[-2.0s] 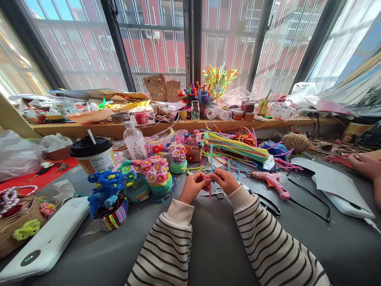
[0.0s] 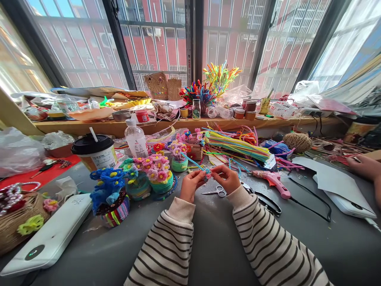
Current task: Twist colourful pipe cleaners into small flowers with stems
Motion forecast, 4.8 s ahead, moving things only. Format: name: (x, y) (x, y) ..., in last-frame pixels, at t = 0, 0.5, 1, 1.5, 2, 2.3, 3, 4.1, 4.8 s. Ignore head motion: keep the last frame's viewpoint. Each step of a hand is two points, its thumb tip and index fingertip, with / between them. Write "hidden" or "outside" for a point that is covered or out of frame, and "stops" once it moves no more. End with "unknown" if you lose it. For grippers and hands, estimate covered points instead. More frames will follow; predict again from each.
pink pipe cleaner flower with blue stem: (201, 168) (201, 167) (201, 169) (202, 168) (201, 168) (201, 168) (210, 172) (202, 168) (211, 170)
left hand: (206, 173)/(204, 172) (207, 173)/(205, 173) (209, 176)/(204, 174) (207, 175)/(204, 173) (208, 176)/(204, 174) (208, 175)/(205, 174) (208, 174)/(203, 168) (207, 173)/(196, 170) (208, 175)/(206, 173)

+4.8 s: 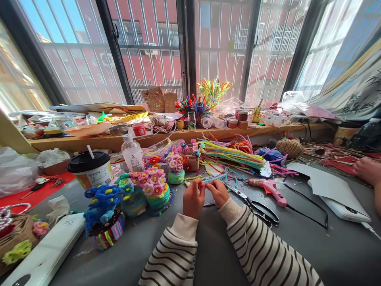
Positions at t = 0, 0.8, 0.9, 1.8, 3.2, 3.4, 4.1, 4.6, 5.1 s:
pink pipe cleaner flower with blue stem: (208, 181) (198, 182) (199, 181) (202, 179) (197, 174) (201, 174) (198, 179) (197, 177) (197, 177)
left hand: (205, 186)/(203, 185) (204, 187)/(194, 182) (204, 187)/(195, 182) (206, 186)/(201, 182) (199, 181)/(190, 181) (200, 181)/(194, 181) (205, 185)/(204, 185) stops

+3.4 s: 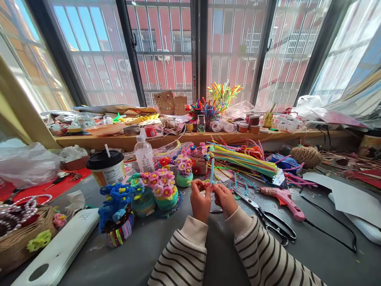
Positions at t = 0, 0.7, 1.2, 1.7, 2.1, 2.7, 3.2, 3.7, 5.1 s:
pink pipe cleaner flower with blue stem: (211, 178) (208, 184) (206, 181) (206, 181) (207, 181) (211, 185) (209, 182) (211, 180) (222, 181)
left hand: (210, 186)/(203, 185) (215, 190)/(214, 190) (214, 188)/(213, 189) (214, 189)/(213, 190) (212, 189)/(211, 190) (214, 189)/(214, 189) stops
right hand: (213, 183)/(214, 192) (217, 186)/(216, 191) (220, 188)/(216, 187) (217, 189)/(215, 190) stops

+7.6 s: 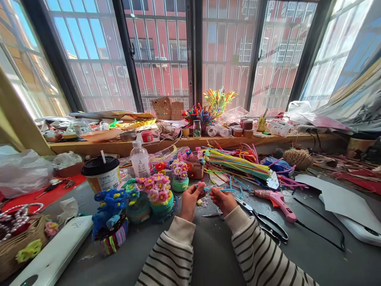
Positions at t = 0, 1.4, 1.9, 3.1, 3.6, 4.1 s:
pink pipe cleaner flower with blue stem: (212, 191) (212, 208) (211, 205) (209, 200) (212, 210) (209, 208)
left hand: (204, 186)/(204, 186) (210, 190)/(211, 202) (209, 191)/(211, 197) (207, 190)/(207, 193) (212, 194)/(211, 194) (211, 194)/(210, 194)
right hand: (212, 188)/(213, 191) (212, 189)/(213, 197) (214, 188)/(214, 196) (211, 187)/(211, 195) (213, 189)/(214, 196) (213, 188)/(214, 198)

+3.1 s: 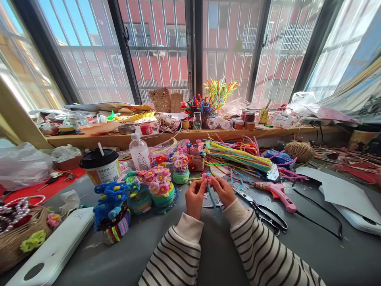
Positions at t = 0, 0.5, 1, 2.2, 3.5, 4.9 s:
pink pipe cleaner flower with blue stem: (210, 191) (213, 201) (210, 199) (210, 202) stops
left hand: (207, 183)/(207, 185) (213, 186)/(211, 186) (212, 186)/(210, 186) (209, 185)/(209, 187) (202, 182)/(205, 192) (207, 183)/(210, 194)
right hand: (212, 179)/(211, 187) (213, 181)/(215, 188) (214, 180)/(215, 190) (212, 183)/(213, 194) (209, 180)/(209, 193) (214, 180)/(213, 194)

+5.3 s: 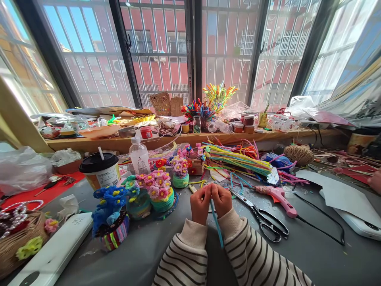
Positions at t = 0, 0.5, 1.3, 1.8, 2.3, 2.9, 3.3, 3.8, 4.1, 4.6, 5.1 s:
pink pipe cleaner flower with blue stem: (213, 211) (208, 207) (212, 209) (208, 202) (198, 185) (196, 182) (195, 183) (196, 181) (191, 182) (188, 180) (192, 178)
small silver scissors: (215, 211) (215, 211) (215, 211) (215, 211) (215, 211) (215, 211) (215, 211) (217, 211) (214, 196) (213, 190) (209, 196)
left hand: (210, 187)/(213, 194) (202, 185)/(208, 196) (206, 186)/(210, 196) (201, 184)/(209, 192) (203, 182)/(209, 183) (202, 183)/(205, 183) (207, 186)/(206, 183) (205, 185)/(205, 186) (202, 183)/(200, 184) (201, 184)/(196, 180) (203, 185)/(193, 181)
right hand: (213, 185)/(207, 195) (212, 184)/(209, 198) (213, 180)/(210, 194) (214, 181)/(214, 192) (217, 177)/(213, 185) (219, 185)/(218, 188) (227, 201)/(225, 198) (226, 212)/(223, 210) (221, 202)/(222, 204) (211, 195)/(213, 201) (206, 203)/(214, 209)

